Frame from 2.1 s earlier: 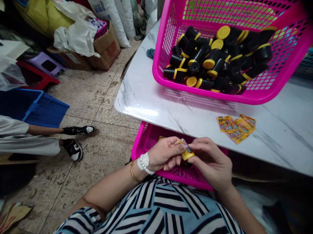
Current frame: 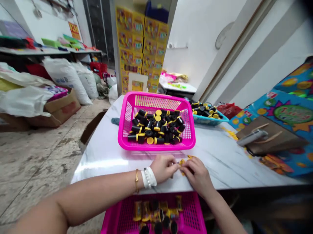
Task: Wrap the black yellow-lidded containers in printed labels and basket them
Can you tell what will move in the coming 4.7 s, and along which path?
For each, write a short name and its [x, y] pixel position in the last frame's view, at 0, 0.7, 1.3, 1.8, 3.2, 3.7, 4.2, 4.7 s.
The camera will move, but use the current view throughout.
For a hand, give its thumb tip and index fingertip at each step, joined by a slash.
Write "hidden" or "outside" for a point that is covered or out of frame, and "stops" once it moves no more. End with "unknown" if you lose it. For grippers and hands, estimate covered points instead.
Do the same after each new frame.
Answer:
yellow printed label sleeve: [182, 164] [180, 156] [182, 152] [180, 151] [171, 138] [172, 140] [173, 143] [175, 150]
black yellow-lidded container: hidden hidden hidden hidden [183, 138] [181, 141] [183, 146] [181, 152]
left hand: [182, 165]/[180, 171] [176, 148]/[175, 152] [177, 147]/[175, 150] [182, 153]/[174, 151] [169, 136]/[167, 139] [171, 137]/[172, 142] [180, 148]/[179, 144] [182, 151]/[180, 149]
right hand: [181, 165]/[182, 168] [182, 152]/[183, 159] [186, 151]/[185, 157] [183, 154]/[183, 158] [187, 140]/[185, 133] [179, 143]/[183, 137] [181, 152]/[186, 143] [180, 157]/[183, 146]

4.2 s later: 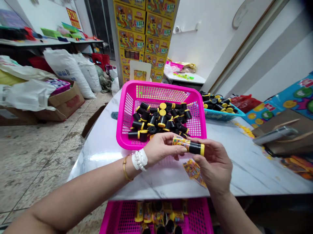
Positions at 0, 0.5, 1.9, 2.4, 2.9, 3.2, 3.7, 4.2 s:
yellow printed label sleeve: [181, 144] [184, 152] [193, 179] [191, 176] [184, 176] [190, 206] hidden hidden
black yellow-lidded container: [194, 148] [191, 154] [196, 182] [194, 180] [186, 180] [192, 209] hidden hidden
left hand: [191, 151]/[188, 145] [193, 155]/[189, 150] [199, 177]/[194, 174] [197, 185]/[197, 177] [196, 188]/[192, 180] [203, 202]/[192, 189] [186, 168]/[180, 172] [189, 159]/[187, 159]
right hand: [192, 155]/[199, 143] [190, 160]/[194, 147] [196, 187]/[196, 177] [198, 184]/[202, 181] [192, 184]/[193, 179] [192, 215]/[191, 204] [191, 170]/[189, 170] [191, 162]/[189, 162]

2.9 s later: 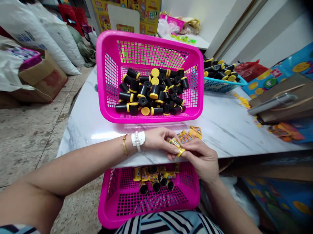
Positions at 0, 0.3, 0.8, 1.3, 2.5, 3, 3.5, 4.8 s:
yellow printed label sleeve: [176, 146] [180, 169] hidden hidden hidden hidden hidden hidden
black yellow-lidded container: [178, 149] [182, 171] hidden hidden hidden hidden hidden hidden
yellow printed label sleeve: hidden hidden [184, 137] [181, 133] [173, 115] [165, 103] [165, 106] [168, 108]
black yellow-lidded container: hidden hidden hidden hidden hidden [179, 103] [181, 108] [180, 113]
left hand: [187, 155]/[183, 148] [192, 166]/[183, 155] [179, 138]/[173, 143] [182, 130]/[180, 130] [173, 113]/[171, 119] [163, 101]/[165, 103] [166, 101]/[167, 104] [169, 104]/[167, 107]
right hand: [183, 152]/[184, 147] [181, 175]/[181, 167] [184, 140]/[181, 140] [184, 132]/[182, 133] [182, 115]/[177, 117] [179, 110]/[178, 103] [179, 110]/[177, 99] [177, 115]/[175, 101]

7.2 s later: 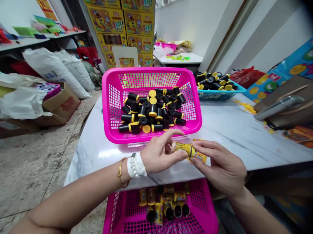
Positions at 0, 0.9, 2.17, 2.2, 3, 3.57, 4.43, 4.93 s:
yellow printed label sleeve: [182, 149] [173, 142] [182, 151] [182, 151] hidden hidden hidden hidden
black yellow-lidded container: [186, 150] [177, 142] [183, 153] [184, 153] hidden hidden hidden hidden
yellow printed label sleeve: hidden hidden hidden hidden hidden [184, 153] [180, 139] [179, 137]
left hand: [192, 157]/[187, 142] [183, 147]/[180, 142] [184, 140]/[177, 150] [184, 140]/[177, 151] [191, 187]/[184, 158] [185, 149]/[181, 154] [175, 133]/[173, 132] [178, 140]/[177, 141]
right hand: [192, 157]/[192, 149] [178, 149]/[178, 141] [186, 154]/[186, 148] [186, 154]/[186, 147] [194, 184]/[188, 186] [188, 155]/[185, 150] [185, 136]/[185, 145] [180, 141]/[178, 148]

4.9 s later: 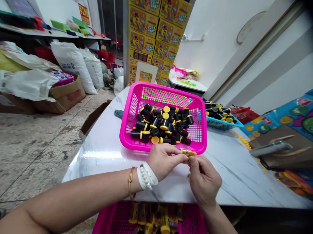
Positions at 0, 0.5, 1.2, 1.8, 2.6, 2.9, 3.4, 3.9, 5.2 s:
yellow printed label sleeve: [189, 154] [181, 144] [180, 144] [181, 143] [183, 146] [187, 148] [179, 156] [187, 160] [187, 181]
black yellow-lidded container: hidden hidden [199, 145] [196, 146] [195, 151] [197, 153] [182, 157] [190, 160] [188, 183]
left hand: [189, 157]/[187, 158] [180, 141]/[180, 144] [179, 141]/[178, 144] [179, 140]/[179, 143] [183, 142]/[181, 147] [189, 148]/[182, 138] [197, 166]/[188, 155] [194, 167]/[196, 163] [197, 165]/[191, 182]

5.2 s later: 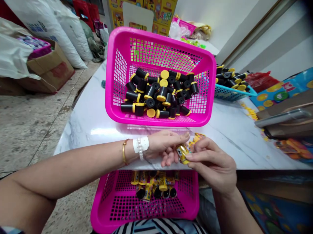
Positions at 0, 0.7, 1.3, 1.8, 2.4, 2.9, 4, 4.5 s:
yellow printed label sleeve: [183, 153] [186, 146] [187, 144] [186, 148] [186, 141] [190, 145] [188, 164] [169, 179]
black yellow-lidded container: [184, 155] [188, 148] [189, 146] [188, 149] [187, 143] [190, 145] [189, 167] [169, 181]
left hand: [197, 137]/[187, 154] [196, 156]/[191, 146] [199, 152]/[187, 148] [194, 142]/[183, 151] [198, 149]/[190, 141] [194, 152]/[191, 145] [200, 159]/[186, 158] [186, 163]/[180, 156]
right hand: [187, 162]/[187, 157] [192, 153]/[196, 146] [192, 152]/[191, 145] [185, 156]/[193, 145] [196, 147]/[191, 146] [191, 152]/[191, 143] [195, 169]/[195, 166] [185, 178]/[184, 171]

